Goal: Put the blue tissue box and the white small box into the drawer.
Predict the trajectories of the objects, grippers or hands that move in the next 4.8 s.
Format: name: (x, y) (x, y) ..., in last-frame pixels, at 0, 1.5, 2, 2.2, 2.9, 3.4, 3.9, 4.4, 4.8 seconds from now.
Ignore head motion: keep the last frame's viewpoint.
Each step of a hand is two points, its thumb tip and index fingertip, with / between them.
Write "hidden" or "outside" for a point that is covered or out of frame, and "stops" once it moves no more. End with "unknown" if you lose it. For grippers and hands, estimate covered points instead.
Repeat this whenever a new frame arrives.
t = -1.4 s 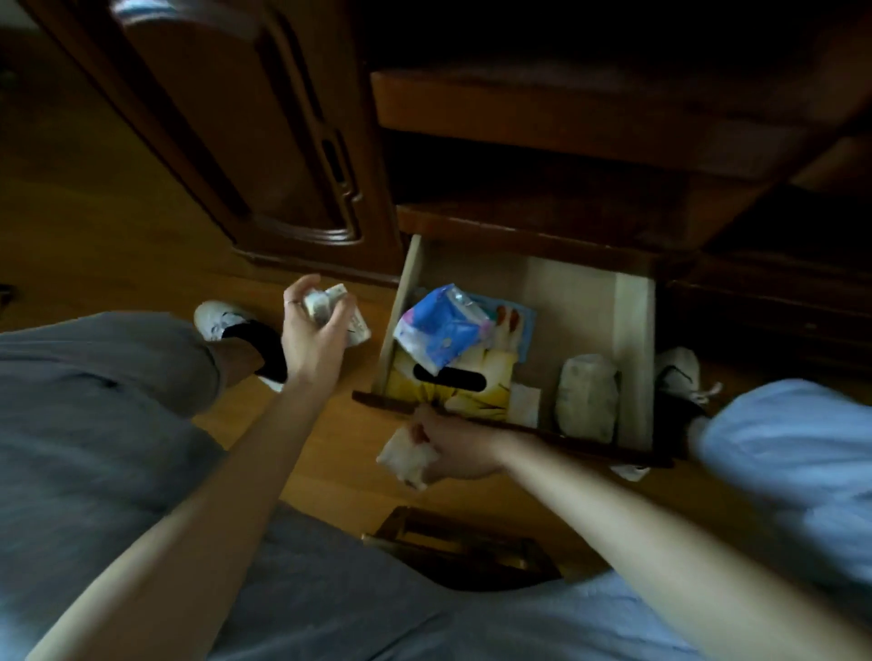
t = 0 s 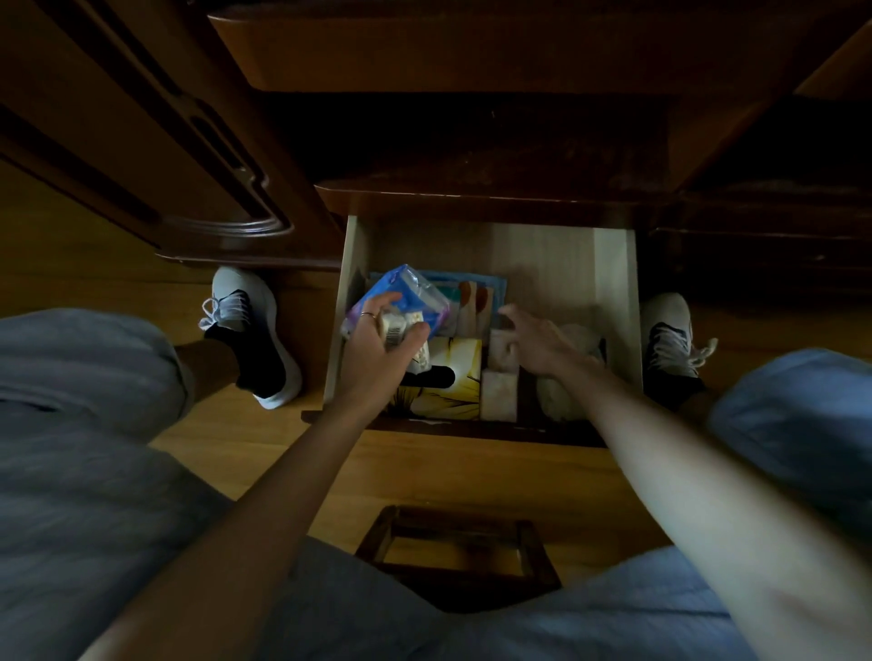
cream soft tissue pack: (570, 382) (570, 382) (570, 382) (570, 382) (572, 370) (564, 313) (573, 327) (565, 273) (565, 273)
small pale blue tissue packet: (414, 343) (520, 340) (500, 352) (504, 353) (564, 400) (554, 341) (549, 358) (566, 409) (555, 370)
small cream tissue packet: (394, 327) (425, 327) (429, 333) (432, 333) (444, 330) (433, 328) (434, 333) (436, 337) (424, 334)
left hand: (421, 326)/(400, 294) (446, 321)/(413, 303) (449, 332)/(423, 310) (452, 331)/(423, 308) (467, 331)/(450, 304) (454, 328)/(438, 306) (457, 333)/(440, 311) (459, 334)/(442, 312) (446, 335)/(428, 311)
right hand: (515, 342)/(498, 312) (531, 327)/(514, 311) (496, 363)/(512, 359) (500, 361)/(515, 346) (542, 377)/(558, 363) (542, 321)/(554, 299) (543, 343)/(562, 312) (547, 385)/(554, 395) (552, 343)/(544, 356)

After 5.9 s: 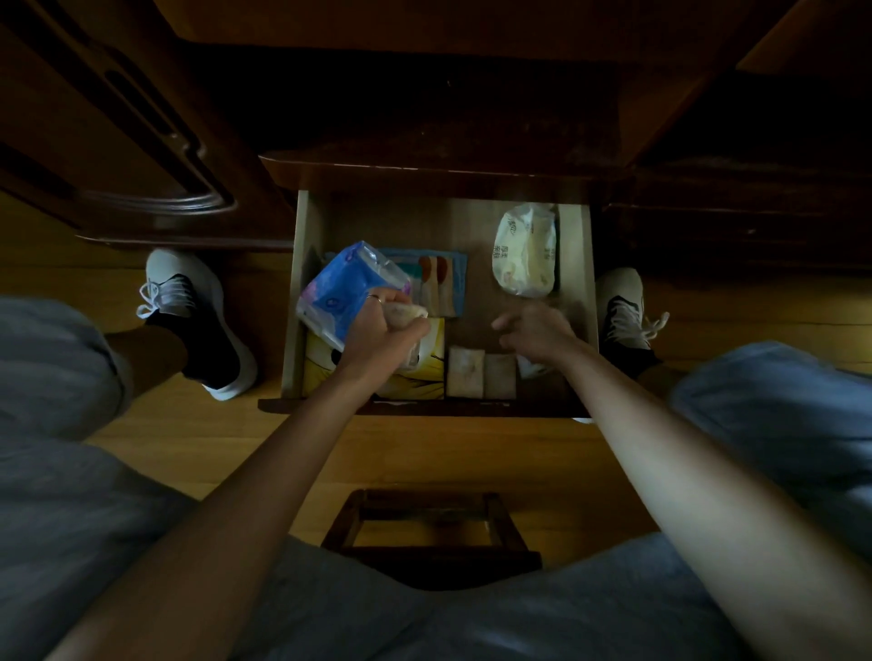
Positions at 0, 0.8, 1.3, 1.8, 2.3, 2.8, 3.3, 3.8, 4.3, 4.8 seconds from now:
small white tissue packet: (466, 372) (543, 367) (530, 379) (540, 378) stops
small white tissue packet: hidden hidden hidden (460, 378) (460, 378) (460, 378) (461, 384) (484, 374) (483, 377) (477, 378)
small red-patterned tissue packet: hidden (462, 374) (462, 374) (468, 342) (464, 331) (494, 320) (518, 320) (515, 316) (505, 318) (480, 328)
small pale blue tissue packet: (531, 365) hidden hidden (520, 358) (499, 345) (531, 340) (548, 345) (544, 343) (536, 343) (516, 343)
small cream tissue packet: (405, 318) (404, 315) (398, 316) (396, 315) (391, 319) (398, 314) (440, 354) (476, 388) (467, 387) hidden
left hand: (428, 318)/(409, 294) (431, 315)/(410, 292) (423, 317)/(403, 297) (419, 317)/(400, 297) (416, 318)/(395, 298) (420, 315)/(401, 294) (497, 363)/(478, 376) (510, 370)/(496, 381) (498, 368)/(485, 370) (504, 358)/(494, 359)
right hand: (501, 340)/(490, 327) (538, 340)/(539, 328) (491, 354)/(486, 319) (465, 345)/(471, 327) (471, 312)/(471, 314) (504, 299)/(500, 293) (529, 301)/(523, 291) (526, 290)/(520, 284) (515, 294)/(510, 290) (483, 313)/(483, 301)

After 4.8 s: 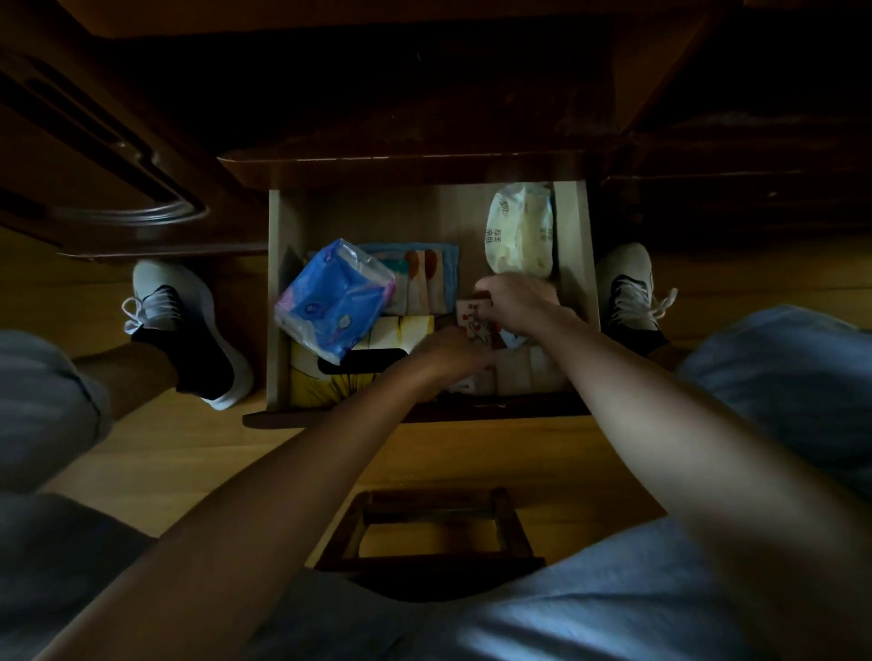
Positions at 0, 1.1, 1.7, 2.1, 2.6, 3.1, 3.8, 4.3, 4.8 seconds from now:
crinkled blue plastic tissue pack: (335, 300) (335, 300) (335, 300) (335, 300) (354, 301) (423, 298) (465, 312) (535, 341) (465, 319)
cream soft tissue pack: (520, 230) (520, 230) (520, 230) (520, 230) (495, 232) (515, 329) (533, 359) (538, 366) (543, 374)
small cream tissue packet: hidden (522, 294) (541, 327) (541, 325) (541, 325) hidden hidden hidden hidden
left hand: (498, 354)/(490, 354) (489, 290)/(479, 253) (471, 329)/(495, 294) (459, 276)/(463, 238) (339, 297)/(315, 252) (410, 280)/(391, 252) (451, 301)/(440, 274) (516, 356)/(512, 316) (423, 312)/(434, 279)
right hand: (477, 306)/(477, 292) (527, 283)/(528, 264) (543, 300)/(539, 287) (508, 266)/(519, 256) (528, 232)/(512, 215) (555, 353)/(541, 349) (536, 309)/(530, 302) (539, 357)/(549, 287) (504, 296)/(516, 252)

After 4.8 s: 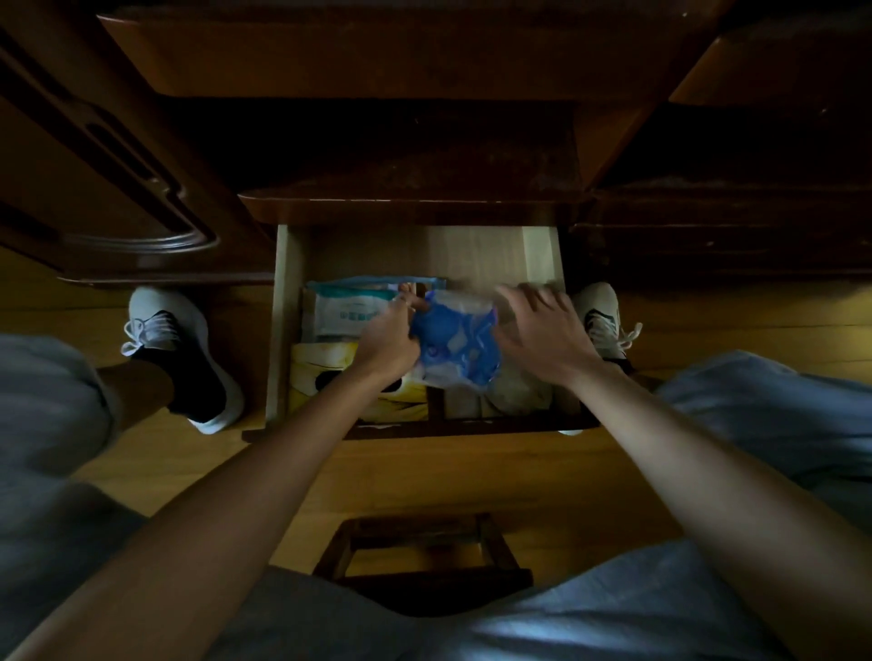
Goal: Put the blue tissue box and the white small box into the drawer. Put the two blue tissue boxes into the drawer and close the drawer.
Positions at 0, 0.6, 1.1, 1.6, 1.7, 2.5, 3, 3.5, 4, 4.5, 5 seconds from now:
crinkled blue plastic tissue pack: (455, 341) (463, 376) stops
blue tissue box: hidden hidden hidden hidden hidden outside outside outside (415, 128) (368, 256) (387, 269)
blue tissue box: hidden hidden hidden hidden hidden outside outside outside (641, 116) (478, 261) (509, 286)
left hand: (416, 336)/(426, 306) (432, 378)/(439, 321) (456, 374)/(442, 313) outside outside outside outside unknown
right hand: (489, 321)/(499, 284) (470, 393)/(460, 328) (474, 378)/(486, 315) (551, 3)/outside outside outside outside outside (690, 176)/(736, 71) (477, 278)/(480, 278) (524, 274)/(527, 286)

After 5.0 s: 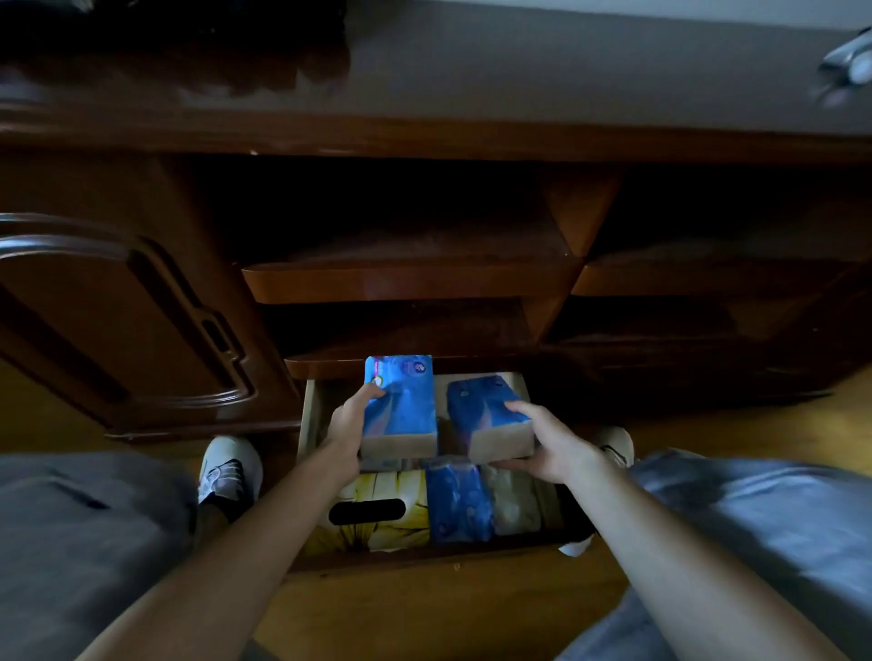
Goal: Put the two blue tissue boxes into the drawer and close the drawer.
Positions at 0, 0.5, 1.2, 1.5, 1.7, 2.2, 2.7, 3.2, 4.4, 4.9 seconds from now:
blue tissue box: (399, 406) (393, 413) (389, 417) (400, 416) (409, 410) (407, 397) (359, 393) (353, 400) stops
blue tissue box: (489, 417) (486, 409) (491, 417) (490, 415) (492, 417) (492, 417) (492, 417) (492, 417) (438, 392) (416, 396)
left hand: (388, 392)/(386, 399) (380, 402)/(383, 409) (377, 412)/(374, 416) (387, 408)/(382, 415) (388, 400)/(387, 415) (358, 423)/(352, 401) (315, 449)/(300, 418) (313, 449)/(304, 413) (318, 471)/(318, 432) (317, 480)/(317, 433)
right hand: (499, 406)/(503, 416) (498, 394)/(510, 396) (462, 448)/(472, 423) (447, 420)/(457, 412) (412, 407)/(419, 427) (419, 386)/(432, 393) (365, 389)/(383, 391) (362, 397)/(381, 390) (461, 415)/(443, 374) (454, 414)/(422, 387)

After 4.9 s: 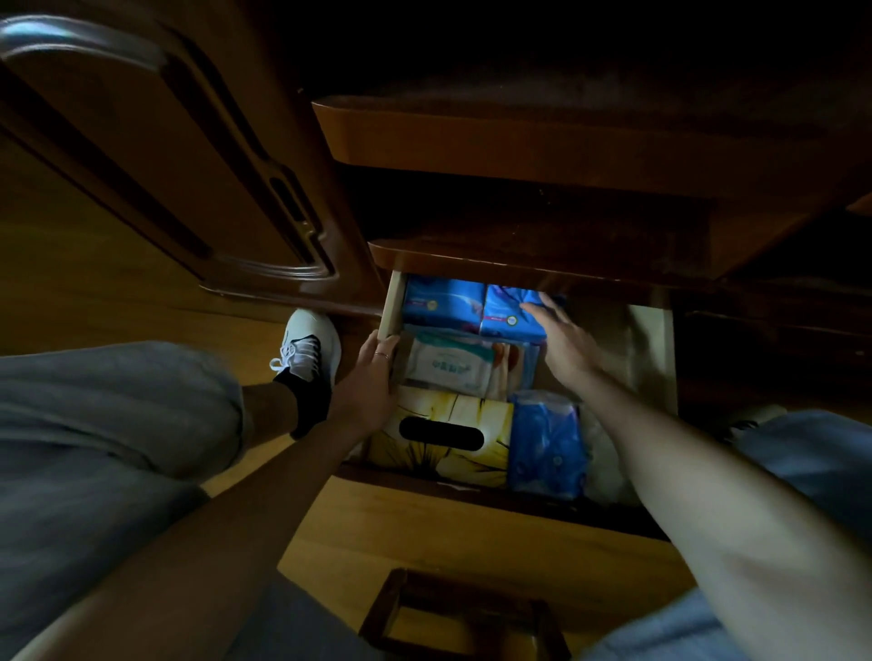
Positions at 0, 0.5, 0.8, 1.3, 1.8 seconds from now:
wooden drawer: (525, 398) (525, 398) (525, 398) (519, 349) (521, 325)
left hand: (389, 387)/(395, 335) (439, 522)/(452, 445) (434, 495)/(443, 472) (448, 390)/(453, 368) (419, 330)/(410, 324)
right hand: (560, 343)/(527, 302) (548, 439)/(560, 429) (573, 525)/(572, 497) (582, 415)/(588, 396) (656, 362)/(692, 364)

